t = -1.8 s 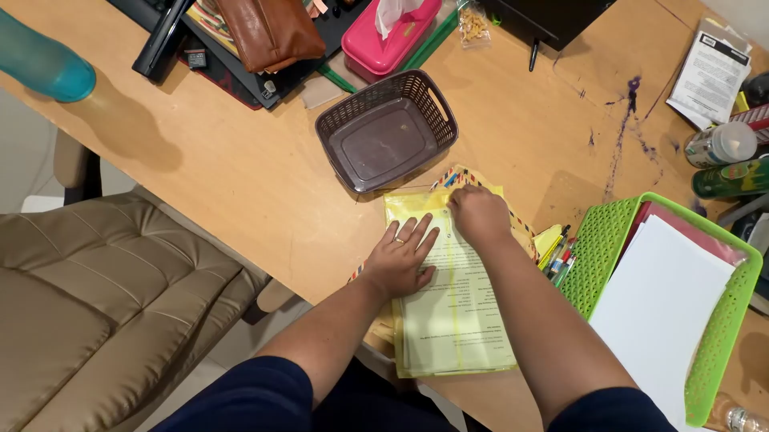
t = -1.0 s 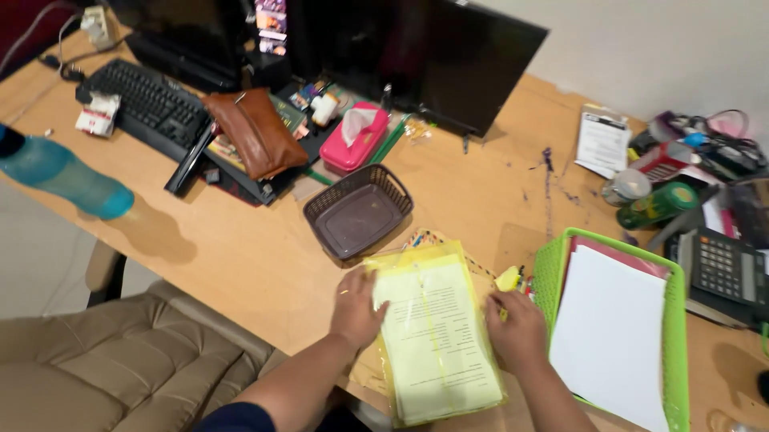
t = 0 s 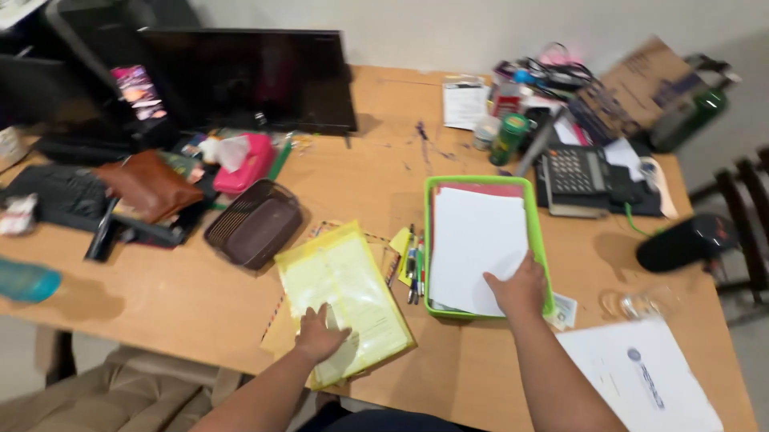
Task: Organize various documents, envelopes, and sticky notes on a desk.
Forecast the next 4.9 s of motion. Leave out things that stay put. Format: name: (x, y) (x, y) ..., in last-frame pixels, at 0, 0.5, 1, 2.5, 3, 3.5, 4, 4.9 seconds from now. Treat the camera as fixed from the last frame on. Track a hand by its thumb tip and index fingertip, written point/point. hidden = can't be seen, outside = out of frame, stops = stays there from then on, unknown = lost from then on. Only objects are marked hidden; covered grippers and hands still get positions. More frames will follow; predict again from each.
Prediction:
yellow plastic document folder: (344, 302) (360, 292) (362, 295) (381, 251) (474, 253) (479, 253) (482, 247) (484, 240)
stack of white paper sheets: (477, 250) (501, 249) (606, 336) (530, 379) (508, 367) stops
left hand: (350, 327)/(319, 298) (347, 336)/(342, 297) (330, 306)/(315, 300) (364, 246)/(369, 246) (448, 227)/(452, 229) (451, 250)/(437, 232) (455, 243)/(437, 211) (474, 293)/(482, 238)
right hand: (486, 276)/(536, 251) (529, 271)/(553, 258) (616, 374)/(629, 367) (484, 359)/(479, 368) (534, 297)/(540, 291) (539, 289)/(548, 279) (539, 288)/(543, 284) (479, 296)/(496, 252)

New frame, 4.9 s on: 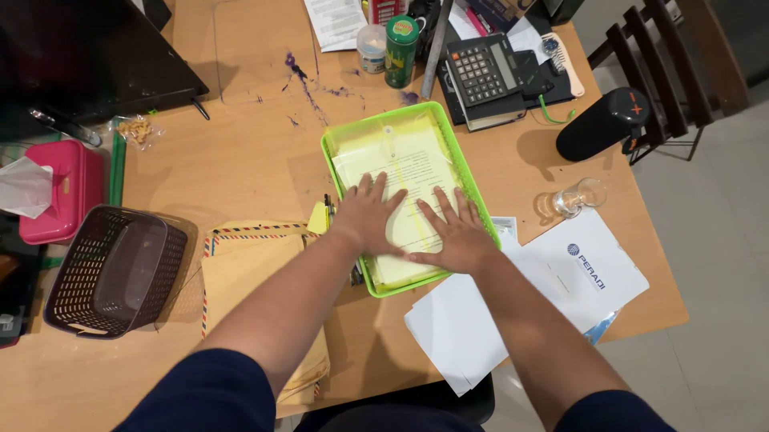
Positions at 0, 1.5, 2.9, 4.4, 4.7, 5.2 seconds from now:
yellow plastic document folder: (402, 192) (383, 206) stops
bunch of plain brown envelopes: (246, 288) (246, 288) (235, 325) (319, 286) (277, 312) (233, 333)
bunch of striped airmail envelopes: (252, 233) (252, 233) (252, 233) (236, 304) (196, 314) (131, 345)
left hand: (403, 262)/(400, 188) (191, 387)/(179, 365) (229, 342)/(214, 335) (209, 338)/(197, 334) (202, 332)/(202, 333) (231, 354)/(239, 335)
right hand: (410, 260)/(419, 199) (511, 334)/(534, 342) (323, 334)/(330, 322) (373, 317)/(377, 301) (343, 327)/(346, 310) (310, 348)/(318, 334)

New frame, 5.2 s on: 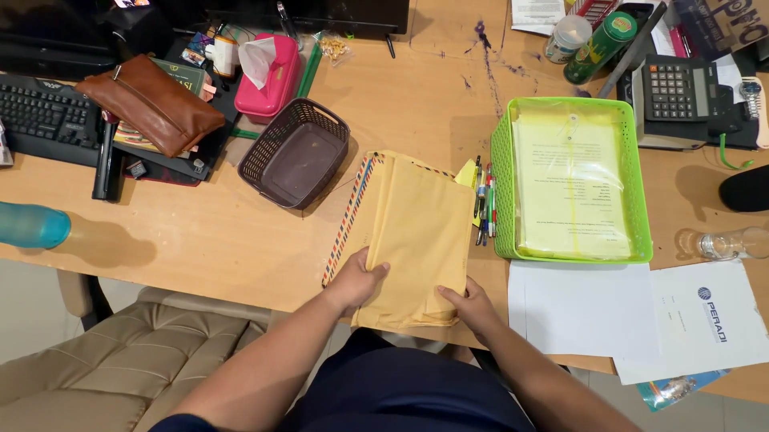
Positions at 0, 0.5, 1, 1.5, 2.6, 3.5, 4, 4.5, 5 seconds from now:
bunch of plain brown envelopes: (416, 242) (456, 240) (568, 245) (509, 239) (441, 248) (429, 233) (406, 237) stops
bunch of striped airmail envelopes: (354, 222) (354, 222) (400, 235) (396, 236) (379, 212) (367, 213) (386, 221) (394, 232) (398, 229)
left hand: (390, 265)/(393, 255) (397, 265)/(396, 223) (351, 227)/(350, 233) (339, 218)/(346, 234) (373, 238)/(347, 221) (393, 251)/(374, 222) (372, 249)/(353, 228) (368, 254)/(346, 238) (375, 257)/(367, 240)
right hand: (440, 290)/(441, 283) (479, 273)/(468, 262) (572, 276)/(574, 258) (513, 265)/(514, 248) (457, 263)/(471, 251) (437, 254)/(442, 250) (422, 257)/(431, 249) (431, 249)/(453, 241) (434, 256)/(438, 248)

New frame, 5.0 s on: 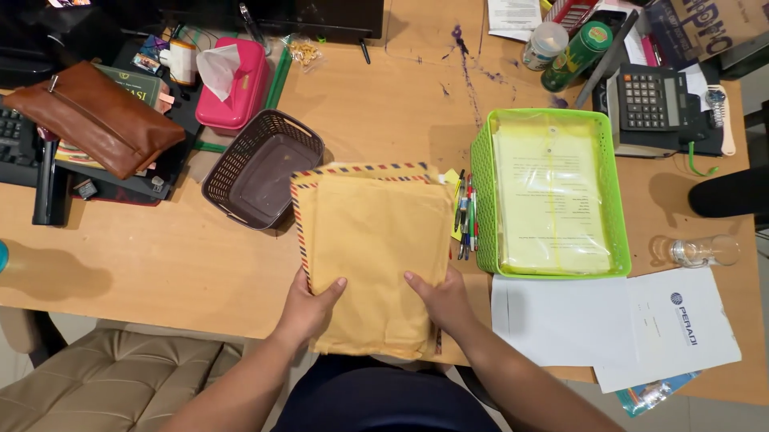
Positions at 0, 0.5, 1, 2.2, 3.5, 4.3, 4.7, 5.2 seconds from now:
bunch of plain brown envelopes: (377, 264) (374, 317) (372, 353) (299, 382) outside hidden hidden outside
bunch of striped airmail envelopes: (368, 250) (374, 302) (368, 320) (167, 387) outside hidden hidden outside
left hand: (344, 279)/(335, 260) (338, 292)/(328, 264) (331, 304)/(341, 275) outside/(236, 411) outside unknown
right hand: (407, 276)/(411, 266) (413, 306)/(406, 278) (407, 316)/(398, 281) (396, 335)/(367, 341) unknown

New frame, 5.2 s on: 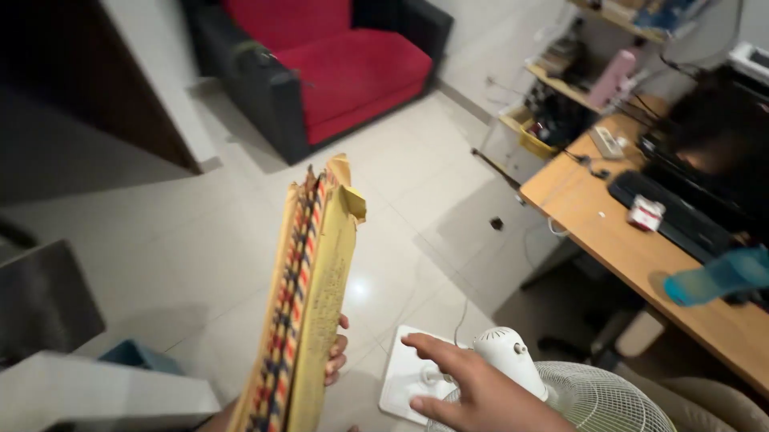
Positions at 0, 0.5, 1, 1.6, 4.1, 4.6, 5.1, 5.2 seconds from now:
bunch of plain brown envelopes: (276, 300) (270, 176) (341, 124) (438, 62) hidden hidden (484, 162) (485, 153)
bunch of striped airmail envelopes: (312, 300) (299, 190) (354, 133) (461, 70) hidden hidden (497, 169) (501, 160)
white cabinet door: hidden (496, 133) (496, 133) (496, 133) (472, 137) stops
left hand: (294, 328)/(344, 325) (270, 221)/(316, 248) (340, 143)/(353, 170) (426, 90)/(425, 113) (457, 157)/(451, 160) (509, 162)/(513, 157) (488, 152)/(492, 153) (465, 153)/(465, 154)
right hand: (411, 398)/(405, 341) (434, 350)/(434, 319) (394, 178)/(408, 172) (511, 73)/(479, 65) unknown

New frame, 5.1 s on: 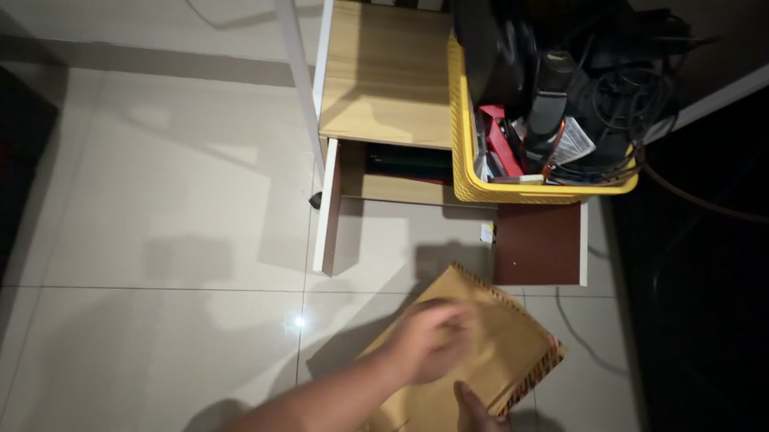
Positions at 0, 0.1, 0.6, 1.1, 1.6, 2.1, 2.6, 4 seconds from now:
bunch of plain brown envelopes: (463, 354) (451, 342) (434, 222) (391, 154) (413, 142) (413, 142) hidden hidden
bunch of striped airmail envelopes: (529, 372) (529, 360) (467, 266) (391, 159) (412, 150) (412, 150) hidden hidden
white cabinet door: (328, 206) (328, 206) (328, 206) (328, 206) (328, 206) (346, 196) (375, 152) hidden
white cabinet door: (541, 244) (541, 244) (541, 244) (541, 244) (541, 244) (514, 220) (493, 184) hidden
left hand: (462, 336)/(467, 318) (384, 339)/(385, 340) (309, 362)/(266, 306) (307, 348)/(271, 292) (321, 343)/(281, 288) (394, 274)/(355, 223) (408, 230)/(408, 164) unknown
right hand: (461, 383)/(477, 356) (459, 367)/(471, 342) (451, 249)/(450, 239) (446, 147)/(438, 141) (463, 293)/(470, 291) (454, 251)/(496, 239) (433, 213)/(443, 199) unknown

